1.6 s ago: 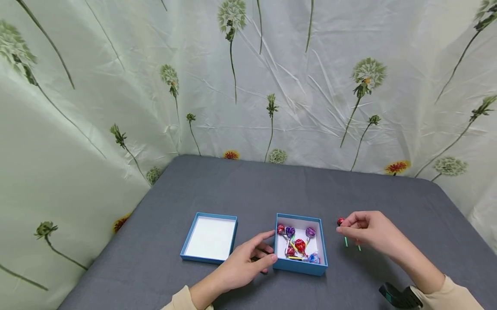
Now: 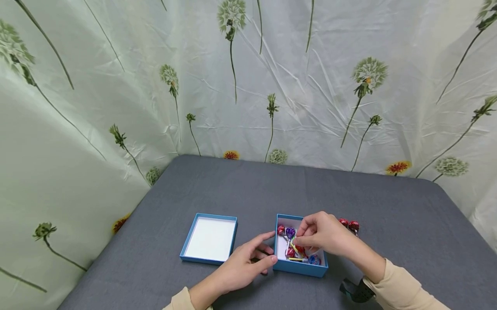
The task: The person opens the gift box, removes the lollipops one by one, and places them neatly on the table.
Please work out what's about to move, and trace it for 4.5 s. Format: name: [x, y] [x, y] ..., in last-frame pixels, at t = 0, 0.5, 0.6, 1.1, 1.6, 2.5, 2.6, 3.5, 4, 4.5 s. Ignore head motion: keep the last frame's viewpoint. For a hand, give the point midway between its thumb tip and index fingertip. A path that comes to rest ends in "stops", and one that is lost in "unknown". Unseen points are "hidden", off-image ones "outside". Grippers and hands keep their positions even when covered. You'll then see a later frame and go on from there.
right hand: [295, 244] [296, 242] [296, 243] [288, 251] [284, 255] [285, 254] [286, 253] [299, 238] [302, 239] [304, 238]

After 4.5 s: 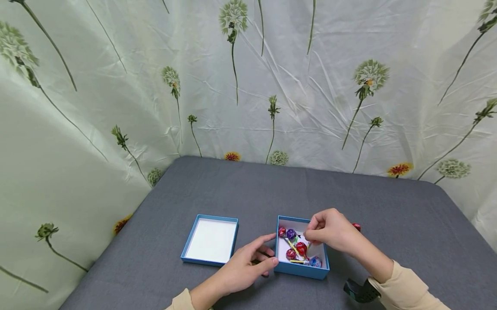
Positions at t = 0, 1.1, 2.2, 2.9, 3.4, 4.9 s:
dark purple lollipop with white stick: [292, 235] [298, 228] [311, 223] [324, 222] [332, 221] [361, 222]
right hand: [305, 240] [318, 233] [334, 230] [347, 231] [357, 231] [384, 233]

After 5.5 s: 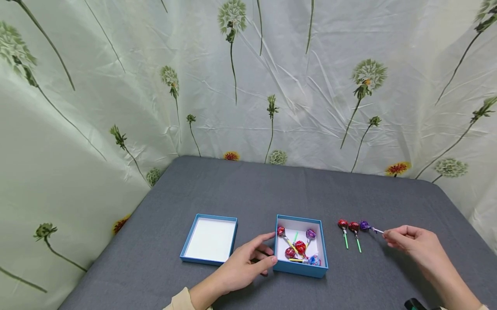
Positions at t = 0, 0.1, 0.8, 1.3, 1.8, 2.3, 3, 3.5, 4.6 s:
right hand: [383, 236] [383, 239] [379, 254] [376, 257] [376, 258] [375, 257] [375, 255] [368, 244] [317, 230]

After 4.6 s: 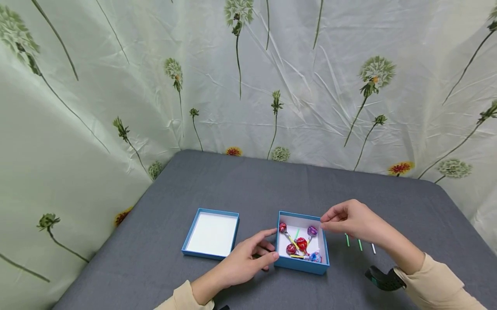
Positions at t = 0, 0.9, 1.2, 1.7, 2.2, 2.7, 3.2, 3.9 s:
right hand: [320, 228] [291, 239] [289, 242] [291, 243] [290, 244] [290, 244] [292, 243] [298, 238]

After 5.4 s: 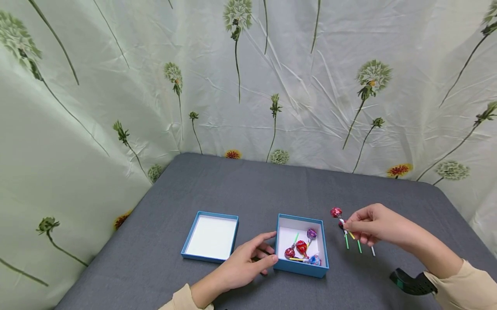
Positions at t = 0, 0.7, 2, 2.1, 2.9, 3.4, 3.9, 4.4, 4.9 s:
red lollipop with yellow stick: [337, 214] [367, 219] [384, 232] [384, 232] [379, 229] stops
right hand: [345, 232] [375, 237] [387, 251] [386, 252] [380, 248] [381, 248] [384, 246] [380, 235] [358, 223]

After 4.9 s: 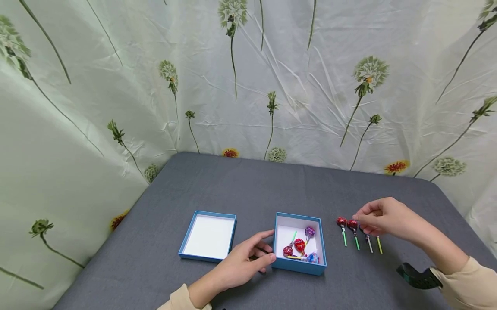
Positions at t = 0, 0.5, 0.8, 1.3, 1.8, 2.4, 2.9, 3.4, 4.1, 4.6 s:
right hand: [355, 221] [325, 220] [313, 221] [303, 223] [299, 222] [297, 226] [294, 228] [292, 233] stops

